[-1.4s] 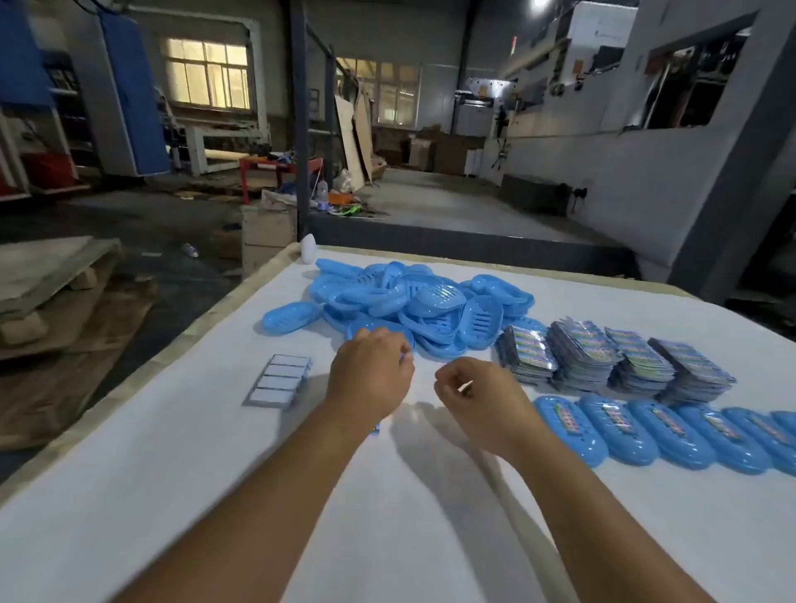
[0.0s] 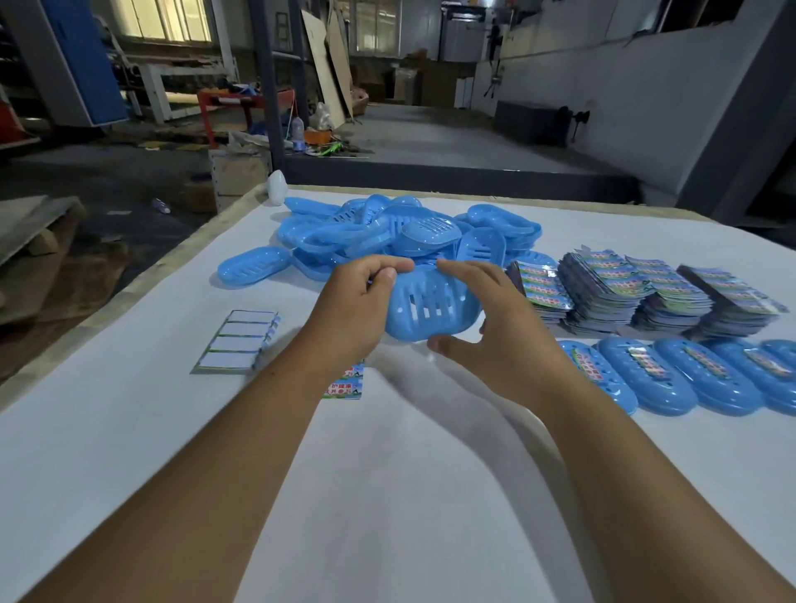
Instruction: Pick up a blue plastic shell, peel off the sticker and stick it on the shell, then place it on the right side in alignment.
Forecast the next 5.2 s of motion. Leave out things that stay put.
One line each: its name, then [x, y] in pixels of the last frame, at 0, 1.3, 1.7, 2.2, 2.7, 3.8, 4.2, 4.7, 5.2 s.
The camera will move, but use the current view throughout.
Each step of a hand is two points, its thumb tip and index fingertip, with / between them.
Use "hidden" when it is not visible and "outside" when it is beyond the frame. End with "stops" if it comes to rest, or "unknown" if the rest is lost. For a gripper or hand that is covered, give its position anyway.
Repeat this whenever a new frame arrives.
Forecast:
blue slotted plastic shell: [430, 303] [427, 354] [429, 360] stops
partly used sticker sheet: [347, 377] [332, 361] [400, 315] [432, 304] [439, 301] [386, 305] [338, 344] [318, 373] [318, 373]
small colorful sticker: [352, 369] hidden [401, 326] [433, 313] [437, 313] [449, 310] [442, 307] [431, 315] [440, 319]
small colorful sticker: [343, 388] [337, 376] [400, 351] [432, 336] [432, 337] [384, 327] [333, 361] [325, 377] hidden
left hand: [387, 266]/[413, 261] [359, 345]/[341, 302] [425, 301]/[400, 272] [405, 300]/[399, 265] [424, 306]/[414, 267] [363, 284]/[358, 276] [320, 306]/[312, 304] [372, 304]/[361, 320] [443, 311]/[441, 326]
right hand: [430, 343]/[439, 263] [427, 373]/[439, 320] [426, 322]/[441, 299] [453, 306]/[476, 295] [436, 315]/[441, 329] [455, 305]/[458, 322] [457, 306]/[456, 320] [447, 312]/[456, 330] [444, 314]/[458, 331]

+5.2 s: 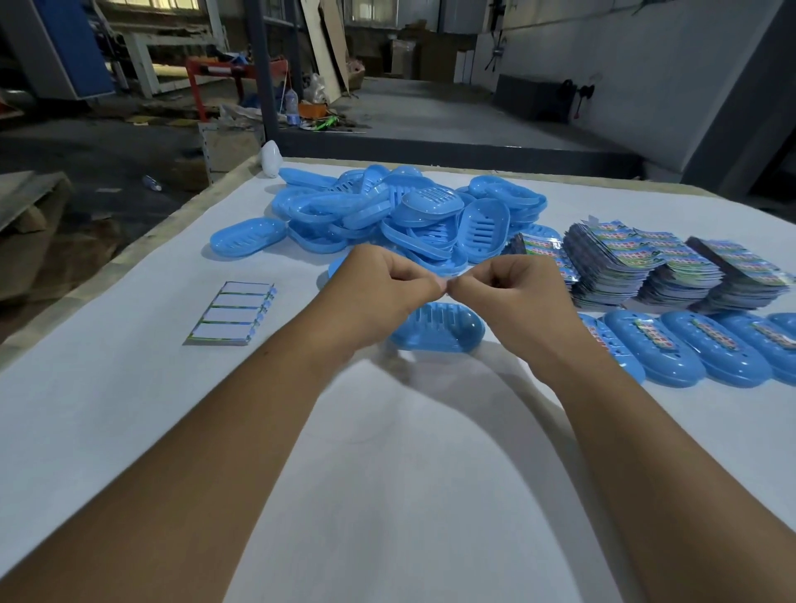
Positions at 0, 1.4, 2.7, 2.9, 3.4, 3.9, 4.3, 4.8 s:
blue slotted plastic shell: [435, 327] [437, 331] [435, 337] [435, 333] [425, 330] [530, 349] [581, 359] [583, 355]
small colorful sticker: [445, 286] [437, 311] [434, 314] [435, 317] [433, 317] hidden hidden hidden
left hand: [447, 279]/[445, 295] [434, 302]/[404, 318] [433, 302]/[400, 295] [422, 296]/[397, 294] [393, 262]/[382, 270] [402, 269]/[392, 272] [399, 269]/[389, 274] [368, 262]/[363, 269]
right hand: [448, 283]/[462, 300] [441, 303]/[465, 316] [431, 305]/[463, 314] [437, 292]/[469, 308] [414, 347]/[414, 291] [481, 336]/[521, 323] [539, 324]/[556, 304] [493, 296]/[491, 273]

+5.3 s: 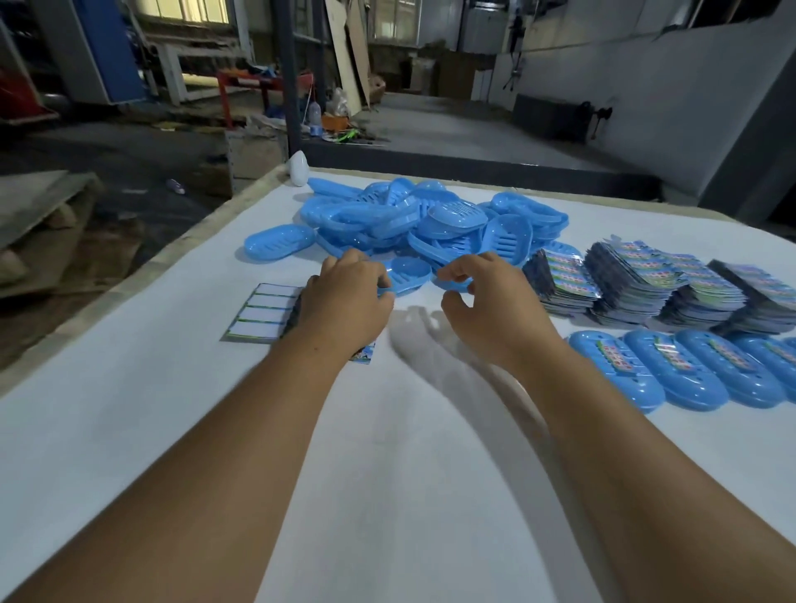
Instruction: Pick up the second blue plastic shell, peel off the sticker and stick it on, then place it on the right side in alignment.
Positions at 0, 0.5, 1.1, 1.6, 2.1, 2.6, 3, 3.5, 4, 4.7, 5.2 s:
blue slotted plastic shell: [398, 275] [441, 288] [454, 323] [453, 327] stops
partly used sticker sheet: [362, 348] [362, 348] [362, 352] [363, 332] [430, 278] [465, 258] [463, 254] [470, 256] [432, 271] [370, 310] [358, 297]
small colorful sticker: [362, 354] [362, 354] [362, 356] [357, 356] [428, 314] [460, 292] [455, 291] [461, 296] [468, 292] [470, 293] [467, 301]
left hand: [389, 287]/[385, 284] [406, 249]/[412, 270] [385, 303]/[354, 292] [371, 316]/[361, 274] [427, 246]/[411, 231] [438, 284]/[433, 255] [450, 283]/[442, 254] [450, 286]/[446, 260] [403, 274]/[399, 265] [351, 297]/[334, 289] [468, 293]/[464, 308]
right hand: [451, 293]/[439, 275] [437, 324]/[451, 246] [451, 338]/[467, 297] [451, 322]/[470, 268] [442, 299]/[470, 279] [474, 274]/[508, 268] [457, 283]/[464, 298] [466, 289]/[468, 309] [486, 287]/[490, 308] [486, 291]/[481, 307] [475, 295]/[474, 311]

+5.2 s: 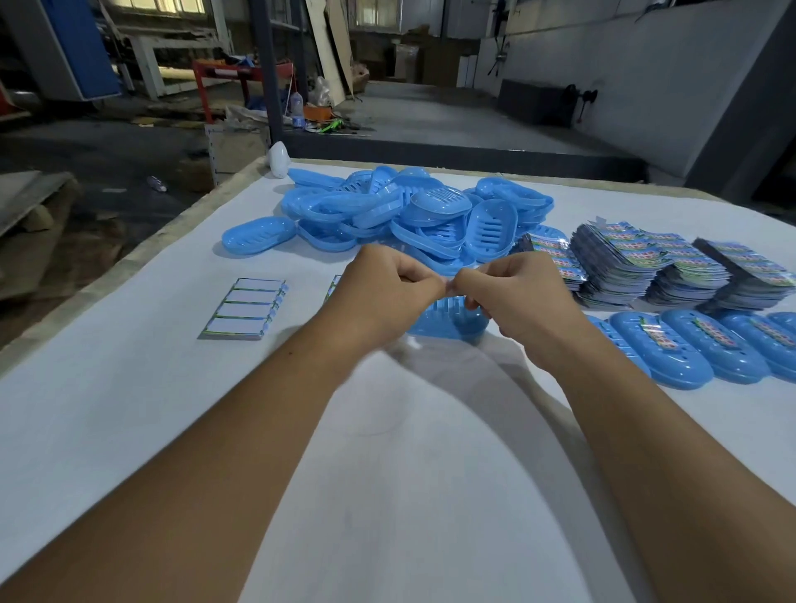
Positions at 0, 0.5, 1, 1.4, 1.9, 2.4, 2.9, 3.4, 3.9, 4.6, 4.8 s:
blue slotted plastic shell: [443, 317] [443, 317] [443, 317] [443, 316] [447, 319] [445, 319] [446, 320] [445, 321] [445, 320] [449, 317] [479, 331]
small colorful sticker: [449, 287] [444, 286] [437, 269] [442, 291] [437, 297] [438, 301] [439, 303] [440, 302] [439, 303] [441, 305] [467, 320]
left hand: [450, 279]/[446, 294] [436, 271]/[433, 284] [424, 262]/[419, 283] [440, 280]/[413, 297] [429, 288]/[408, 304] [431, 290]/[408, 309] [432, 291]/[411, 305] [431, 290]/[410, 304] [435, 289]/[403, 289] [410, 256]/[396, 264] [410, 257]/[394, 266]
right hand: [456, 281]/[456, 297] [449, 269]/[450, 293] [449, 263]/[460, 290] [445, 281]/[470, 302] [437, 292]/[472, 303] [436, 296]/[474, 305] [435, 299]/[469, 304] [438, 298]/[470, 311] [434, 293]/[476, 305] [417, 329]/[420, 278] [431, 338]/[451, 303]

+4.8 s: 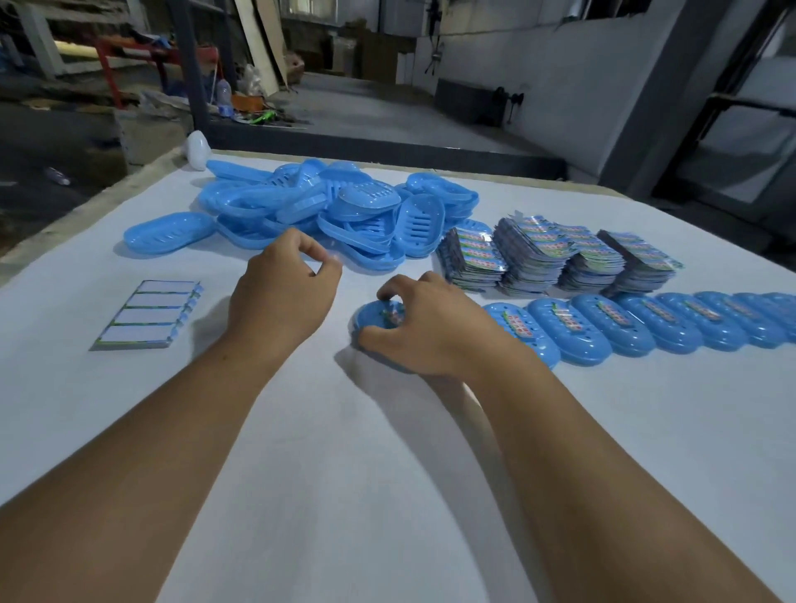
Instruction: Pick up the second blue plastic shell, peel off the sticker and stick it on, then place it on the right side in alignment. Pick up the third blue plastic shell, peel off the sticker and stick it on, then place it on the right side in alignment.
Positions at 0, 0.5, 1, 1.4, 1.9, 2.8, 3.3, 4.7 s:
blue slotted plastic shell: [388, 323] [476, 344] [503, 350] [506, 323] stops
blue slotted plastic shell: [300, 206] [300, 206] [300, 206] [300, 206] [307, 197] [370, 270] [375, 317] [369, 328]
small colorful sticker: [393, 313] [435, 317] [476, 321] [508, 324] [508, 324] hidden hidden hidden
left hand: [335, 252]/[318, 262] [337, 254]/[322, 260] [337, 261]/[325, 271] [331, 254]/[333, 250] [332, 229]/[341, 217] [342, 232]/[364, 236] [375, 341]/[376, 292] [325, 246]/[339, 260]
right hand: [357, 333]/[380, 297] [434, 328]/[472, 319] [452, 313]/[462, 290] [379, 301]/[378, 288] [375, 294]/[374, 277] [369, 307]/[385, 237] [379, 336]/[395, 291] [356, 314]/[352, 277]

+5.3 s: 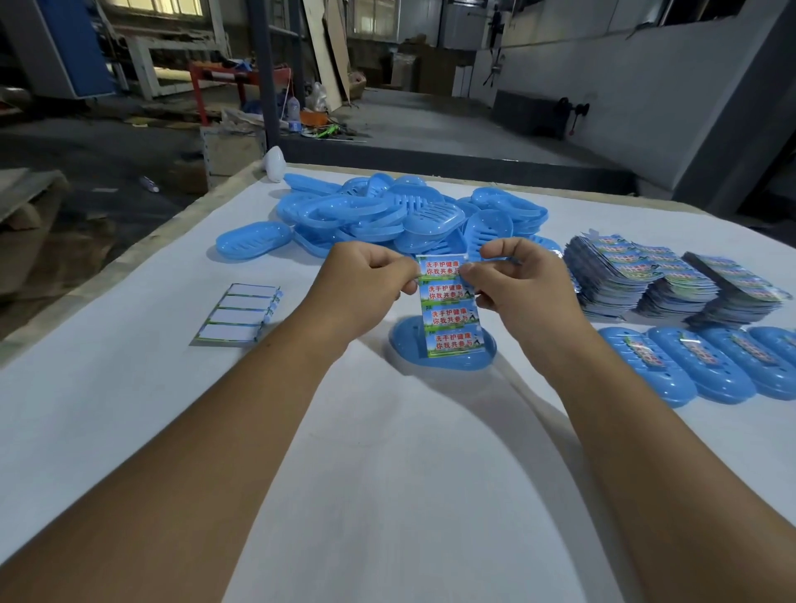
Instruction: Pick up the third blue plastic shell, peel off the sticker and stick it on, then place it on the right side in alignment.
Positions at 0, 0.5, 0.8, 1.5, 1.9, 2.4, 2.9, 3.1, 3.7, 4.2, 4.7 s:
full colorful sticker sheet: [449, 306] [453, 322] [457, 325] [403, 317] [343, 318] [325, 305] stops
small colorful sticker: [443, 267] [443, 277] [444, 281] [453, 274] [461, 268] [447, 281] [443, 283] [438, 286] [440, 282] [441, 318] [444, 327]
left hand: [408, 264]/[413, 288] [430, 268]/[438, 283] [435, 273]/[443, 286] [381, 261]/[375, 287] [325, 258]/[321, 279] [369, 264]/[363, 278] [442, 276]/[444, 286] [437, 268]/[433, 283] [423, 267]/[413, 287] [441, 313]/[411, 326] [441, 323]/[411, 333]
right hand: [463, 262]/[482, 256] [443, 266]/[441, 283] [447, 271]/[442, 291] [468, 272]/[467, 287] [472, 269]/[471, 277] [458, 275]/[462, 293] [445, 279]/[450, 296] [445, 267]/[438, 289] [458, 279]/[475, 302] [440, 314]/[477, 323] [444, 322]/[470, 335]

